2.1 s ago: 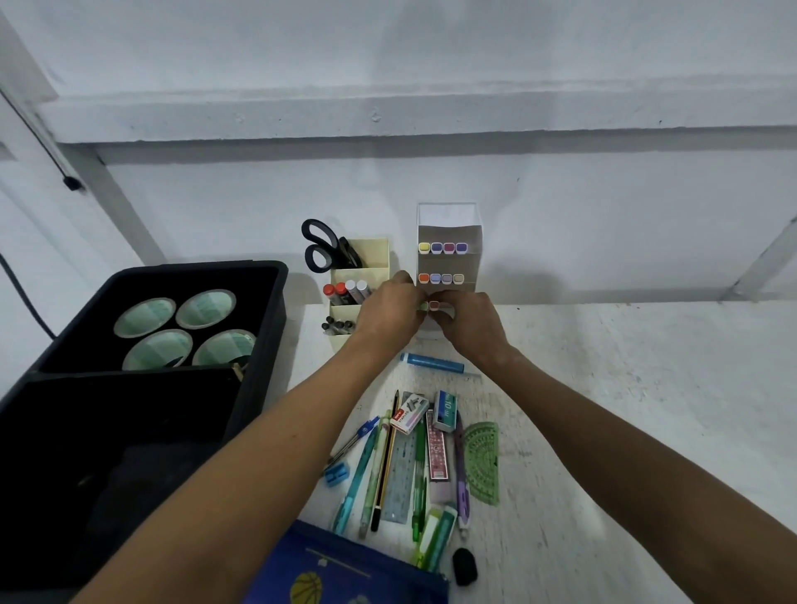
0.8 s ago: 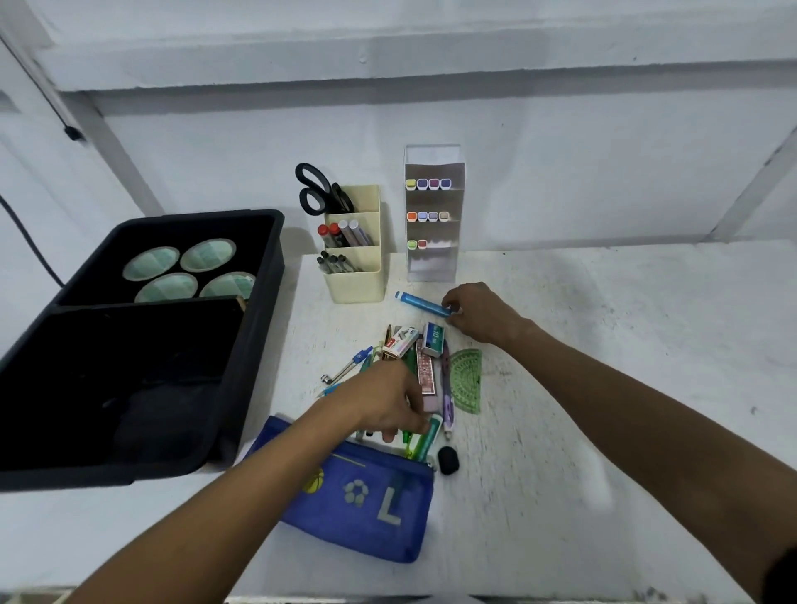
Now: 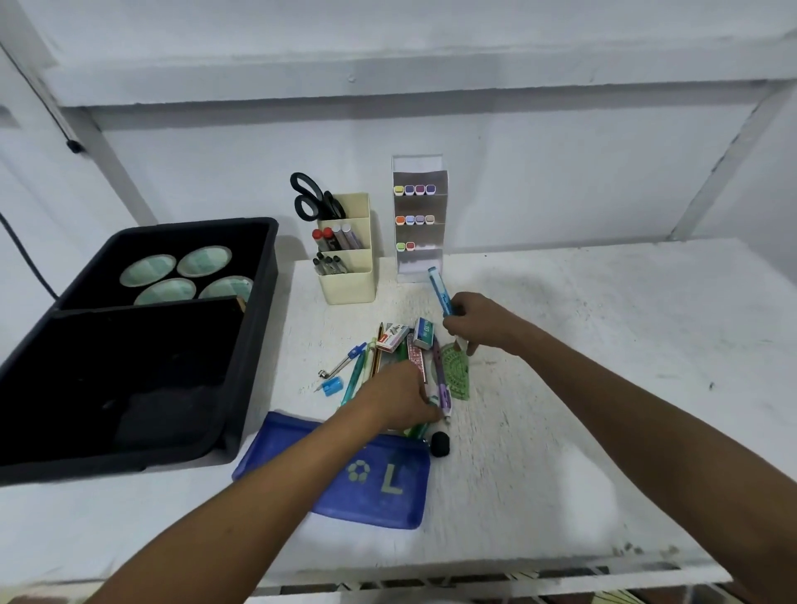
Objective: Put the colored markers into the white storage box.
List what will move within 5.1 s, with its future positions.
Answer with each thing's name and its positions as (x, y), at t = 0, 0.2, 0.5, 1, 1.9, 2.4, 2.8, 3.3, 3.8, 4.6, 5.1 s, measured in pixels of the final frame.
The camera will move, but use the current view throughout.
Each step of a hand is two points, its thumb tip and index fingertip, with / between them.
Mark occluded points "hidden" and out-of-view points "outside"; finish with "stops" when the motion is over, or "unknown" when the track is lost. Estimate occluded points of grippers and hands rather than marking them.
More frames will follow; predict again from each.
blue marker: (443, 296) (444, 297) (434, 280) (451, 253) (435, 246) stops
dark green marker: (423, 423) (418, 402) (400, 302) (411, 235) (418, 246) stops
lime green marker: (413, 412) (413, 412) (413, 412) (413, 412) (413, 412) (413, 412) (413, 412) (413, 412) (414, 411) (415, 408) (417, 375)
blue mesh pencil case: (342, 473) (342, 473) (342, 473) (342, 473) (342, 473) (342, 473) (342, 473) (342, 473) (342, 473) (342, 473) (355, 432)
left hand: (440, 410)/(420, 413) (437, 371)/(418, 386) (400, 279)/(393, 275) (415, 237)/(416, 221) (416, 247)/(424, 238) (418, 246)/(423, 238) (415, 246)/(418, 241) (413, 275)/(413, 241) (380, 334)/(371, 315) (377, 344)/(371, 335) (375, 337)/(374, 338)
right hand: (445, 320)/(445, 318) (435, 301)/(437, 311) (429, 288)/(431, 287) (446, 235)/(446, 214) (433, 249)/(430, 236) (427, 249)/(421, 240) (427, 250)/(423, 241) (430, 269)/(425, 241) (419, 401)/(402, 392) (415, 419)/(399, 409) (426, 383)/(405, 380)

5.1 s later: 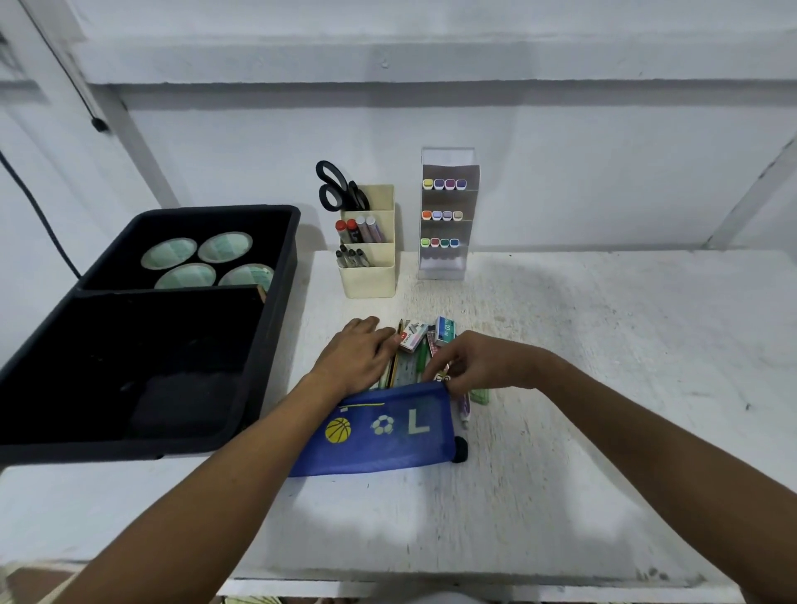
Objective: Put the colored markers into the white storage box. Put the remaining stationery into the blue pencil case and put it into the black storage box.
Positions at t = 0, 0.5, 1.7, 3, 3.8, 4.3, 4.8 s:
lime green marker: (438, 377) (431, 363) (488, 231) (464, 242) stops
blue mesh pencil case: (371, 431) (382, 436) (382, 436) (382, 436) (382, 436) (375, 438) (409, 363)
left hand: (395, 334)/(393, 335) (396, 336)/(388, 335) (399, 322)/(389, 305) (399, 322)/(390, 305) (395, 317)/(388, 330) (370, 413)/(369, 392) (413, 327)/(406, 327)
right hand: (447, 386)/(425, 380) (446, 353)/(437, 347) (495, 239)/(494, 221) (464, 246)/(464, 234) (432, 307)/(431, 303) (412, 404)/(405, 388) (447, 301)/(460, 297)

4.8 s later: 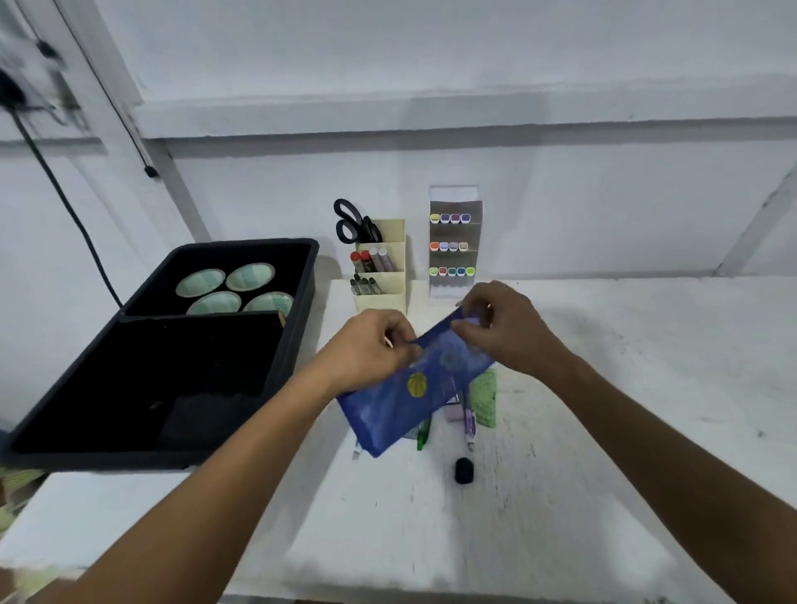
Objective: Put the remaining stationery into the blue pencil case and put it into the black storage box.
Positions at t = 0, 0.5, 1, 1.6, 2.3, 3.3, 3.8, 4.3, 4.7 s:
blue mesh pencil case: (415, 382) (520, 373) (527, 378) (519, 399) (507, 391) (543, 392) (533, 394) stops
grey ruler: hidden hidden hidden (418, 387) (422, 394) (536, 386) stops
purple pen: (470, 417) (470, 417) (470, 417) (470, 417) (470, 417) (470, 417) (473, 401) (476, 411) (533, 392)
left hand: (420, 349)/(413, 349) (538, 359)/(521, 353) (464, 362)/(467, 365) (423, 403)/(405, 405) (439, 370)/(409, 401) (510, 373)/(514, 380) (485, 405)/(463, 397) (488, 401)/(471, 399) (528, 364)/(514, 378)
right hand: (452, 325)/(464, 321) (537, 344)/(518, 353) (584, 340)/(565, 322) (535, 345)/(519, 342) (523, 339)/(508, 335) (567, 347)/(550, 338) (550, 349)/(536, 343) (547, 343)/(535, 336) (544, 344)/(534, 336)

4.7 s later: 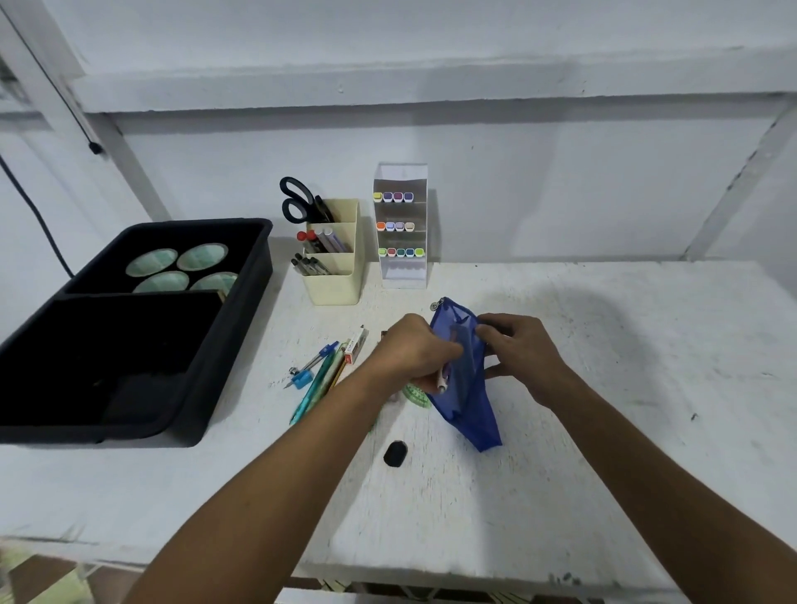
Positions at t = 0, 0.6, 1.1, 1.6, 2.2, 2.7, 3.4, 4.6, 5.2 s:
blue mesh pencil case: (464, 376) (455, 378) (447, 377) (458, 381) (457, 378) (461, 375) (462, 374) (456, 377) (412, 373)
purple pen: (443, 371) (455, 382) (455, 382) (455, 382) (455, 382) (455, 382) (455, 382) hidden hidden
green pen: (371, 395) (373, 391) (371, 393) (446, 367) (468, 366) (468, 366) hidden hidden hidden
flat pink box with red label: (391, 355) (391, 355) (391, 355) (391, 355) (386, 354) (432, 348) (463, 369) stops
green protractor: (416, 392) (416, 392) (416, 392) (416, 392) (416, 392) (416, 392) (423, 377) (444, 356) (411, 360)
black and yellow pencil: (339, 372) (339, 372) (339, 372) (339, 372) (339, 372) (339, 372) (339, 372) (339, 372) (334, 357)
left hand: (456, 345)/(442, 359) (382, 377)/(372, 380) (392, 390)/(375, 391) (450, 355)/(442, 372) (396, 372)/(387, 376) (432, 336)/(426, 358) (418, 375)/(398, 370) (439, 347)/(435, 354) (337, 383)/(318, 379)
right hand: (478, 325)/(472, 317) (476, 329)/(465, 322) (465, 328)/(456, 321) (472, 330)/(464, 321) (480, 329)/(468, 323) (481, 326)/(469, 320) (492, 325)/(479, 323) (476, 323)/(464, 319) (434, 320)/(422, 320)

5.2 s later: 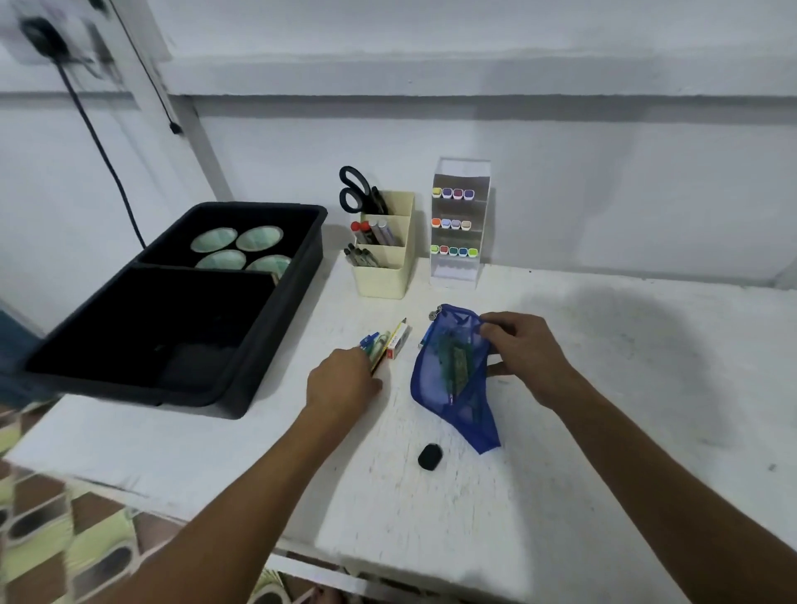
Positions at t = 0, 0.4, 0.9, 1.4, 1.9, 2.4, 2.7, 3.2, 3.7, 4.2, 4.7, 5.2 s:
black and yellow pencil: (380, 352) (376, 342) (463, 357) (479, 351) (479, 351) (479, 351) (479, 351) (479, 351) (479, 351) hidden hidden hidden
pale green pen: (376, 347) (376, 347) (376, 347) (375, 349) (376, 342) (458, 353) (472, 354) stops
teal pen: (358, 381) (358, 381) (358, 381) (358, 381) (358, 381) (358, 381) (358, 371) (357, 360) (428, 366) (465, 360) stops
blue and silver drawing compass: (367, 341) (367, 341) (367, 341) (367, 341) (367, 341) (367, 341) (367, 341) (367, 341) (367, 341) (370, 338) (371, 336) (443, 361)
left hand: (376, 377)/(359, 370) (374, 367)/(353, 365) (467, 356)/(450, 366) (368, 365)/(357, 360) (376, 356)/(364, 361) (454, 347)/(444, 361) (388, 353)/(383, 356) (340, 373)/(345, 372) (446, 345)/(434, 351) (376, 335)/(372, 331) (358, 338)/(361, 344) (440, 348)/(437, 357)
right hand: (483, 325)/(470, 323) (496, 328)/(486, 324) (499, 331)/(490, 327) (484, 327)/(477, 326) (484, 328)/(477, 327) (491, 329)/(483, 326) (490, 328)/(480, 327) (478, 327)/(470, 326) (488, 328)/(481, 327) (482, 330)/(475, 326) (480, 328)/(474, 325) (490, 328)/(482, 327)

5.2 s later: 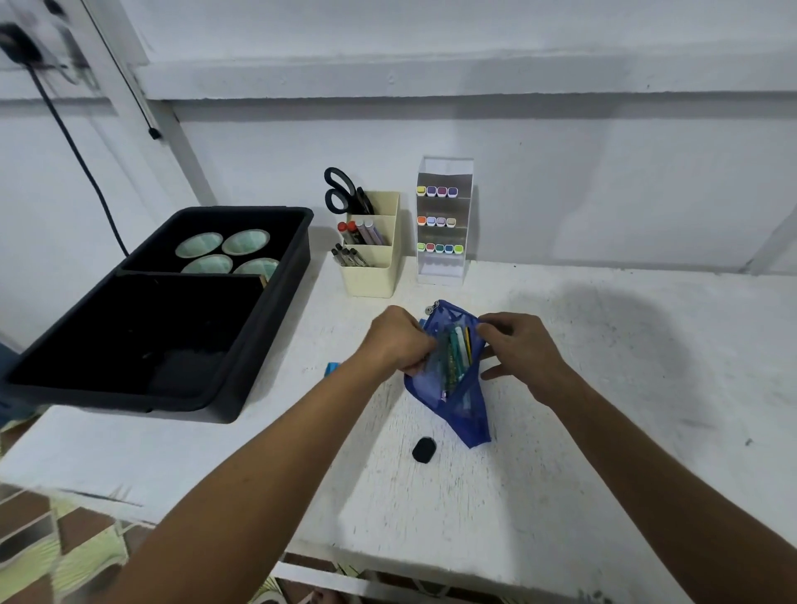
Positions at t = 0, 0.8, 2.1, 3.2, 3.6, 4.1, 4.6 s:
blue mesh pencil case: (451, 374) (444, 374) (450, 374) (449, 375) (471, 376) (501, 361) (489, 364)
blue and silver drawing compass: (433, 352) (451, 364) stops
black oval eraser: (423, 450) (423, 450) (423, 450) (420, 361) hidden hidden hidden
left hand: (430, 343)/(428, 352) (349, 365)/(334, 349) (417, 394)/(411, 392) (424, 360)/(416, 365) (438, 342)/(438, 333) (488, 328)/(492, 329) (492, 292)/(490, 280)
right hand: (478, 322)/(471, 321) (461, 329)/(456, 323) (479, 330)/(474, 327) (484, 332)/(478, 329) (524, 344)/(512, 339) (518, 337)/(508, 328) (519, 310)/(517, 296)

